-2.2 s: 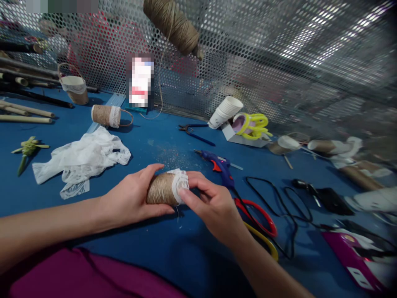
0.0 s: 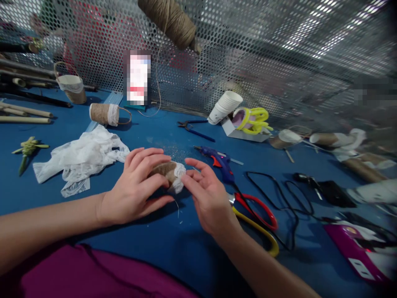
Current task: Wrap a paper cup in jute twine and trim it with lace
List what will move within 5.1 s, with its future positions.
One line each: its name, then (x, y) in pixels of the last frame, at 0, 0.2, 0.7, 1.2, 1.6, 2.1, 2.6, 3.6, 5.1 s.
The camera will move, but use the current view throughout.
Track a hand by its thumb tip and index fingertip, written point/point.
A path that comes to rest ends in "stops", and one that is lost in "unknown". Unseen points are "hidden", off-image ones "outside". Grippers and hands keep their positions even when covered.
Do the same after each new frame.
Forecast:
twine-wrapped cup with lace trim: (167, 176) (167, 173) (163, 178) (162, 182) (160, 182) (157, 172) (158, 174) stops
blue hot glue gun: (219, 161) (219, 161) (219, 161) (219, 161) (219, 161) (219, 161) (219, 161) (232, 178) (223, 179)
left hand: (170, 194)/(165, 185) (168, 185)/(164, 183) (163, 191)/(173, 166) (158, 191)/(174, 171) (159, 192)/(174, 172) (159, 178)/(167, 159) (158, 179)/(168, 162) (158, 185)/(169, 170) (158, 186)/(169, 167)
right hand: (182, 173)/(186, 161) (179, 176)/(183, 163) (178, 178)/(178, 170) (177, 185)/(176, 180) (178, 183)/(179, 180) (176, 187)/(176, 184) (235, 152)/(230, 156) (212, 187)/(212, 196) (208, 188)/(212, 203)

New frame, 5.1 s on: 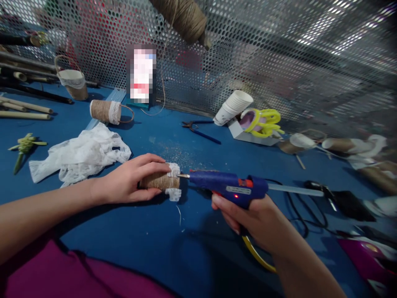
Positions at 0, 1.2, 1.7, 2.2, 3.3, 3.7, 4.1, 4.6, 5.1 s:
blue hot glue gun: (231, 187) (227, 185) (233, 183) (226, 186) (227, 185) (233, 184) (234, 188) (236, 188) (239, 177)
left hand: (159, 190)/(172, 170) (159, 188)/(170, 169) (160, 193)/(169, 165) (161, 194)/(170, 165) (161, 195)/(170, 166) (161, 190)/(167, 161) (161, 187)/(164, 159) stops
right hand: (213, 196)/(217, 212) (211, 194)/(217, 211) (212, 192)/(217, 209) (208, 195)/(222, 219) (209, 196)/(219, 216) (215, 193)/(218, 210) (216, 197)/(227, 215) (216, 196)/(227, 215) (222, 187)/(217, 192)

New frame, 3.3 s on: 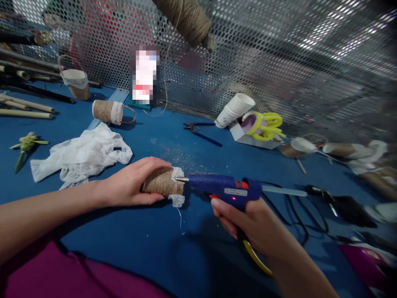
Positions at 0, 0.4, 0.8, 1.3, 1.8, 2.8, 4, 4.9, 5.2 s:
twine-wrapped cup with lace trim: (164, 184) (164, 180) (163, 177) (163, 178) (163, 178) (166, 184) (164, 191) (164, 192) (163, 194)
blue hot glue gun: (228, 189) (235, 188) (236, 191) (238, 191) (241, 180) (226, 171) stops
left hand: (162, 197)/(172, 168) (162, 192)/(168, 163) (162, 189)/(166, 161) (162, 189)/(166, 162) (163, 187)/(165, 161) (166, 189)/(168, 162) (170, 204)/(169, 198) (169, 194)/(165, 196) (167, 191)/(163, 194)
right hand: (211, 199)/(220, 219) (216, 196)/(220, 213) (217, 200)/(228, 218) (218, 200)/(228, 218) (223, 190)/(218, 195) (189, 202)/(184, 191) (177, 208)/(177, 212) (175, 210)/(173, 211) (175, 211)/(173, 214)

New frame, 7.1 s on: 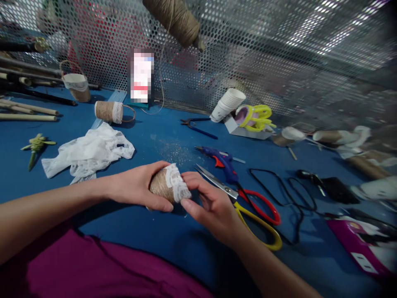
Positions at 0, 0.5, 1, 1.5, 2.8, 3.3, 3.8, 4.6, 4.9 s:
twine-wrapped cup with lace trim: (169, 184) (168, 186) (170, 180) (176, 185) (168, 180) (161, 174) (162, 176) (167, 173) (166, 176)
blue hot glue gun: (222, 161) (222, 161) (222, 161) (222, 161) (222, 161) (222, 161) (222, 161) (225, 147) (237, 165)
left hand: (173, 208)/(178, 172) (173, 211)/(178, 168) (179, 195)/(181, 174) (189, 194)/(183, 176) (174, 202)/(166, 161) (171, 182)/(168, 168) (172, 179)/(172, 172) (172, 193)/(168, 168) (159, 175)/(172, 166)
right hand: (184, 199)/(181, 195) (184, 191)/(184, 187) (201, 174)/(194, 168) (187, 177)/(193, 160) (200, 169)/(186, 181) (186, 194)/(179, 164) (172, 217)/(168, 181) (226, 160)/(227, 156) (215, 174)/(209, 174)

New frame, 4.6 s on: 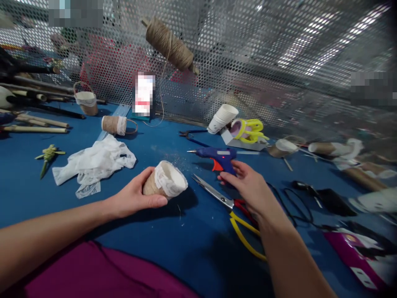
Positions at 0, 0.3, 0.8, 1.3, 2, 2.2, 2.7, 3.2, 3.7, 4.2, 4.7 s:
twine-wrapped cup with lace trim: (164, 182) (164, 185) (160, 183) (161, 185) (161, 185) (161, 185) (159, 180) (158, 177) (157, 175) (156, 173) (159, 177)
blue hot glue gun: (219, 158) (227, 176) (221, 192) (218, 192) (218, 193) (217, 192) (218, 192) (219, 191) (219, 191) (220, 192) (224, 179)
left hand: (168, 200)/(166, 177) (157, 184)/(169, 176) (150, 166)/(168, 182) (150, 169)/(168, 189) (150, 168)/(169, 185) (150, 169)/(168, 186) (146, 165)/(166, 179) (144, 161)/(165, 174) (144, 160)/(163, 173) (142, 158)/(162, 171) (147, 161)/(165, 183)
right hand: (220, 171)/(222, 166) (208, 183)/(203, 183) (202, 198)/(200, 194) (201, 193)/(201, 194) (200, 193)/(203, 197) (201, 193)/(202, 194) (202, 194)/(203, 195) (204, 193)/(203, 195) (205, 192)/(202, 196) (206, 192)/(203, 196) (207, 182)/(201, 191)

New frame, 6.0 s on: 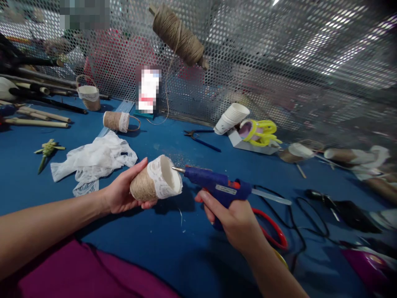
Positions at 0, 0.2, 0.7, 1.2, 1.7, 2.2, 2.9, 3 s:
twine-wrapped cup with lace trim: (156, 180) (157, 181) (158, 177) (158, 175) (158, 175) (159, 180) (161, 173) (162, 174)
blue hot glue gun: (220, 187) (220, 188) (223, 183) (207, 183) (217, 185) (225, 188) (229, 182) (220, 182)
left hand: (148, 158)/(165, 182) (150, 158)/(165, 181) (146, 158)/(165, 179) (145, 158)/(167, 176) (148, 157)/(166, 174) stops
right hand: (200, 190)/(197, 202) (200, 191)/(200, 203) (207, 186)/(201, 199) (200, 187)/(197, 201) (197, 188)/(193, 202) (202, 192)/(201, 203) (210, 184)/(204, 197) (207, 184)/(201, 198)

